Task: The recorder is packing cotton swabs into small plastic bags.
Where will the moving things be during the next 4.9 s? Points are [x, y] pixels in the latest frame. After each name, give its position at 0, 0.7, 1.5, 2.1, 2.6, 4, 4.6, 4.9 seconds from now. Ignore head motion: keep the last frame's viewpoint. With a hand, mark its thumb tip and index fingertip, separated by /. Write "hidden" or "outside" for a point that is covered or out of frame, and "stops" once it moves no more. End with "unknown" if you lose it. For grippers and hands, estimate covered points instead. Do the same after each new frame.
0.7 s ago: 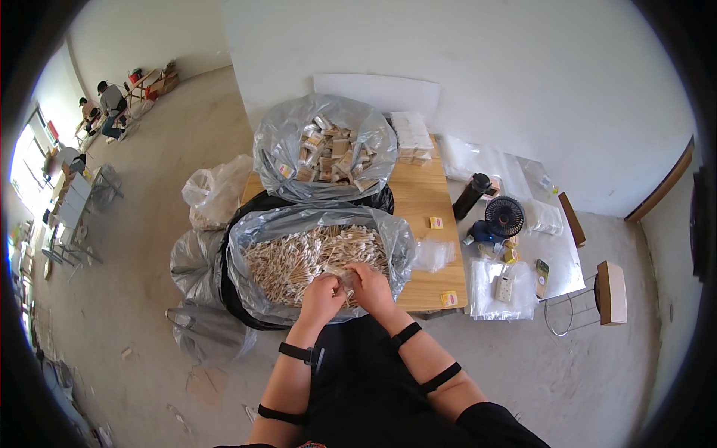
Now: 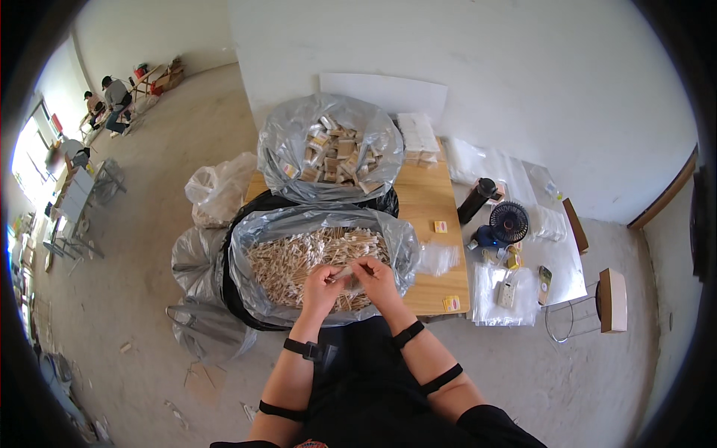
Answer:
small clear plastic bag: [343, 274] [336, 274] [325, 266] [303, 271] [299, 272] hidden hidden hidden
filled packet of cotton swabs: [369, 185] [369, 185] [369, 185] [369, 185] [369, 185] [369, 185] [369, 185] [353, 188]
left hand: [345, 277]/[339, 274] [320, 267]/[319, 272] [308, 258]/[306, 263] [288, 264]/[287, 272] [281, 265]/[283, 273] [330, 266]/[328, 268] [346, 202]/[342, 201] [355, 192]/[352, 193]
right hand: [352, 267]/[351, 265] [363, 263]/[354, 267] [364, 256]/[367, 254] [327, 287]/[338, 278] [416, 277]/[413, 274] [413, 262]/[423, 244] [418, 268]/[421, 249] [410, 267]/[418, 250]

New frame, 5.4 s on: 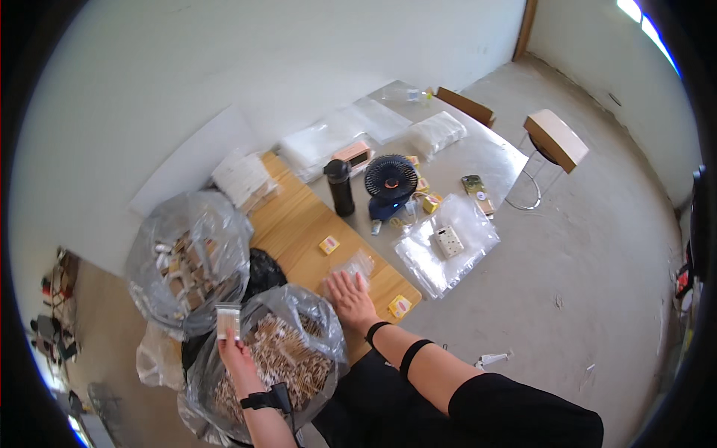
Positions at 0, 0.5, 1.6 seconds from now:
filled packet of cotton swabs: [229, 323] [261, 373] hidden
left hand: [227, 328]/[227, 329] [267, 374]/[269, 379] [273, 379]/[278, 382]
right hand: [332, 302]/[331, 280] [319, 304]/[317, 288] [287, 390]/[276, 382]

